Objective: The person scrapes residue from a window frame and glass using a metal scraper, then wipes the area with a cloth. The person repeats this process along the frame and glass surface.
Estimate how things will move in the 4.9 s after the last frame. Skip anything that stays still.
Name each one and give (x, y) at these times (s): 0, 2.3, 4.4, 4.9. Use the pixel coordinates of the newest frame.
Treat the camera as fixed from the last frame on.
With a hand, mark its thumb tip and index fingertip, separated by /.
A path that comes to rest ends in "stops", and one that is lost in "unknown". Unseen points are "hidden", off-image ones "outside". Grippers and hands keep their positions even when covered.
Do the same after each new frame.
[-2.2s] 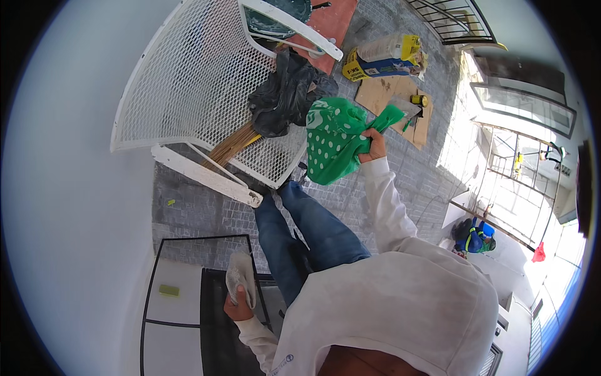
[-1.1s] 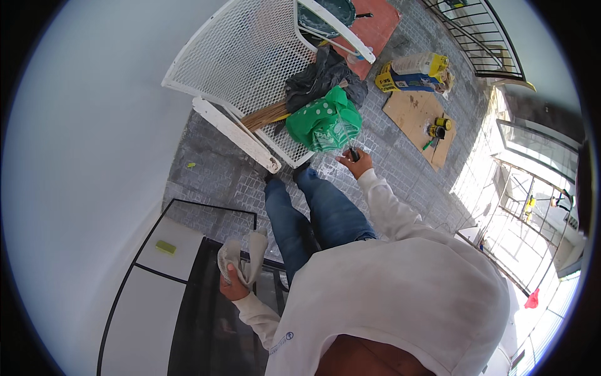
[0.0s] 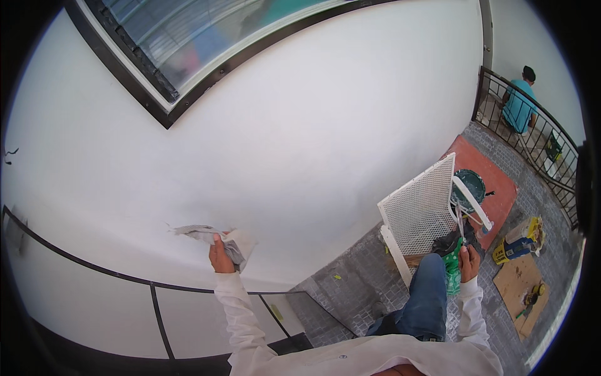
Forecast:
gray ragged cloth: (224, 241) (80, 98) hidden hidden
metal scraper with black handle: (462, 233) (356, 10) (252, 44) (241, 59)
left hand: (213, 238)/(227, 234) (116, 65)/(118, 67) unknown
right hand: (464, 246)/(464, 259) (374, 19)/(379, 17) (286, 41)/(261, 35) (286, 69)/(248, 60)

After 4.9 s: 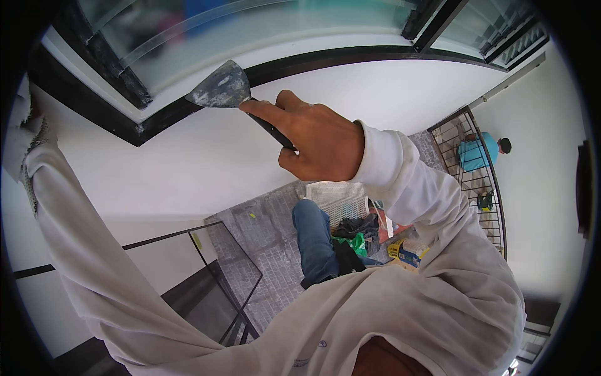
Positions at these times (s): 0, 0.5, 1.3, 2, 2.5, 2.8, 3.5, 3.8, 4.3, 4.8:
gray ragged cloth: hidden hidden (202, 135) (188, 126) (185, 119) (188, 117) (190, 119) (259, 99) (376, 187) (302, 213)
metal scraper with black handle: (242, 101) (224, 131) (403, 190) (379, 237) (371, 168) (383, 186) (382, 216) (395, 202) (386, 184) (337, 255)
right hand: (289, 148)/(250, 109) (250, 174)/(241, 147) (389, 194)/(403, 193) (373, 240)/(378, 237) (395, 185)/(396, 170) (384, 180)/(389, 175) (378, 217)/(383, 219) (387, 205)/(388, 209) (369, 183)/(365, 181) (340, 262)/(327, 252)

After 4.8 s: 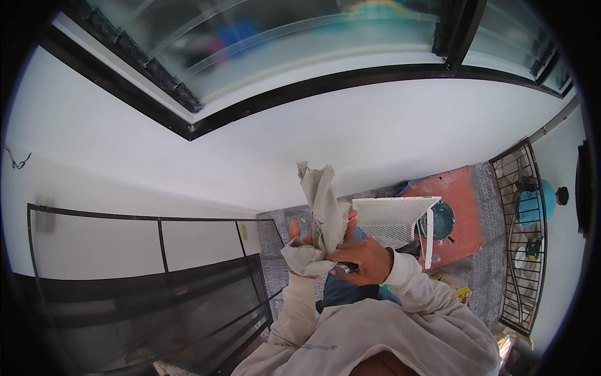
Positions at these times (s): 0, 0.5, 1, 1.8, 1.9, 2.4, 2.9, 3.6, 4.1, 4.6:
gray ragged cloth: (319, 221) (195, 147) (189, 104) (215, 153) (224, 161) (209, 147) (204, 137) (223, 145) (222, 157) (221, 146)
metal scraper with black handle: (340, 266) (385, 248) (380, 247) (390, 246) (390, 248) (392, 254) (388, 251) (386, 250) (393, 249) (392, 248)
left hand: (294, 221)/(331, 206) (188, 141)/(189, 146) (198, 106)/(191, 98) (190, 99)/(189, 93) (198, 110)/(197, 105) (193, 109)/(190, 102) (184, 106)/(173, 95) (197, 101)/(179, 87) (190, 104)/(170, 99) (189, 103)/(168, 100)
right hand: (341, 273)/(330, 261) (378, 251)/(378, 228) (374, 251)/(373, 236) (388, 250)/(388, 243) (388, 252)/(387, 246) (392, 257)/(391, 252) (388, 254)/(387, 248) (385, 254)/(385, 248) (393, 252)/(393, 246) (391, 250)/(390, 245)

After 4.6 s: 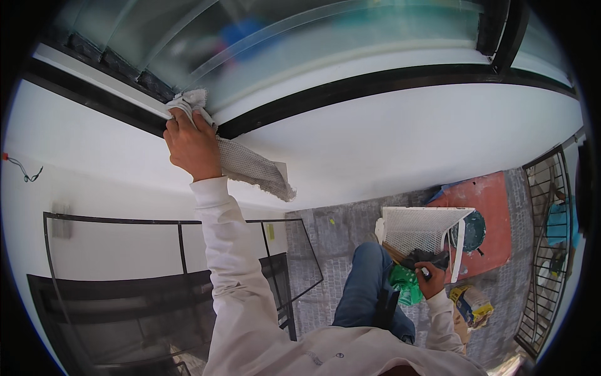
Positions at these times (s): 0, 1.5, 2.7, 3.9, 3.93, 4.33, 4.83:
gray ragged cloth: (235, 158) (214, 170) (254, 152) (257, 162) (255, 162) (262, 168) (268, 154)
metal scraper with black handle: (419, 268) (417, 266) (421, 269) (314, 135) (306, 134) (359, 180) (403, 238)
left hand: (196, 112)/(174, 110) (194, 122)/(176, 127) (222, 119)/(217, 117) (234, 144)/(227, 127) (229, 146)/(223, 128) (233, 119)/(231, 111) (233, 108)/(228, 108)
right hand: (417, 271)/(418, 265) (414, 267)/(414, 261) (418, 273)/(420, 268) (358, 174)/(346, 149) (349, 169)/(335, 144) (388, 209)/(389, 185) (421, 262)/(425, 246)

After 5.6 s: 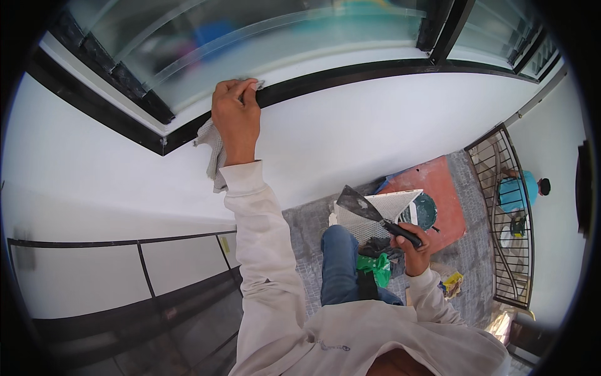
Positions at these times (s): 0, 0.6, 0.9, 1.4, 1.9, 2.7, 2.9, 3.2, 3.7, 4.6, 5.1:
gray ragged cloth: (212, 143) (259, 127) (289, 129) (203, 186) (209, 167) (210, 171) (212, 164) (223, 170) (175, 137) (212, 157) (226, 160)
metal scraper with black handle: (381, 222) (389, 230) (407, 232) (388, 211) (263, 143) (198, 128) (212, 114) (209, 123) (250, 130) (208, 114) (209, 115)
left hand: (232, 91)/(230, 88) (303, 75)/(299, 72) (189, 110)/(188, 110) (177, 141)/(174, 127) (176, 148)/(171, 127) (188, 152)/(178, 151) (194, 144)/(179, 135) (196, 149)/(186, 137) (178, 144)/(168, 136) (201, 143)/(186, 122) (208, 139)/(184, 129)
right hand: (399, 239)/(399, 227) (404, 247)/(405, 235) (418, 250)/(421, 238) (408, 235)/(403, 223) (294, 169)/(285, 138) (227, 129)/(211, 119) (242, 119)/(227, 106) (241, 124)/(222, 111) (285, 149)/(269, 124) (236, 123)/(226, 106) (237, 120)/(226, 105)

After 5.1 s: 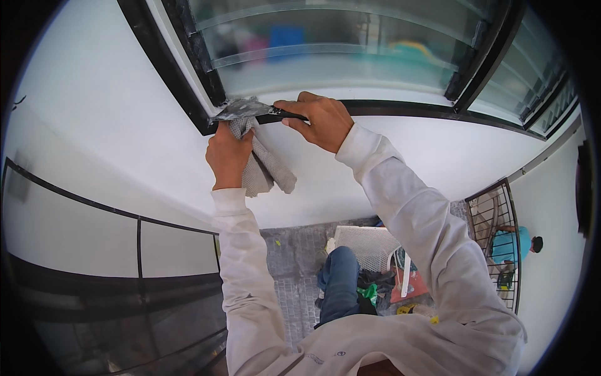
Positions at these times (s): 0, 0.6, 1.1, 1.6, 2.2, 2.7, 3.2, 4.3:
gray ragged cloth: (260, 158) (259, 156) (259, 153) (274, 162) (269, 163) (268, 150) (230, 171) (269, 152)
metal scraper with black handle: (263, 110) (263, 110) (301, 107) (408, 209) (405, 234) (409, 238) (414, 238) (298, 116)
left hand: (248, 133)/(227, 118) (248, 133)/(229, 122) (250, 125)/(236, 114) (270, 106)/(255, 103) (252, 103)/(244, 114) (240, 102)/(227, 99) (186, 130)/(198, 133) (252, 119)/(228, 100)
right hand: (288, 122)/(280, 106) (287, 126)/(279, 108) (325, 126)/(315, 107) (413, 228)/(417, 204) (409, 250)/(414, 232) (411, 253)/(415, 235) (415, 255)/(419, 237) (320, 135)/(314, 115)

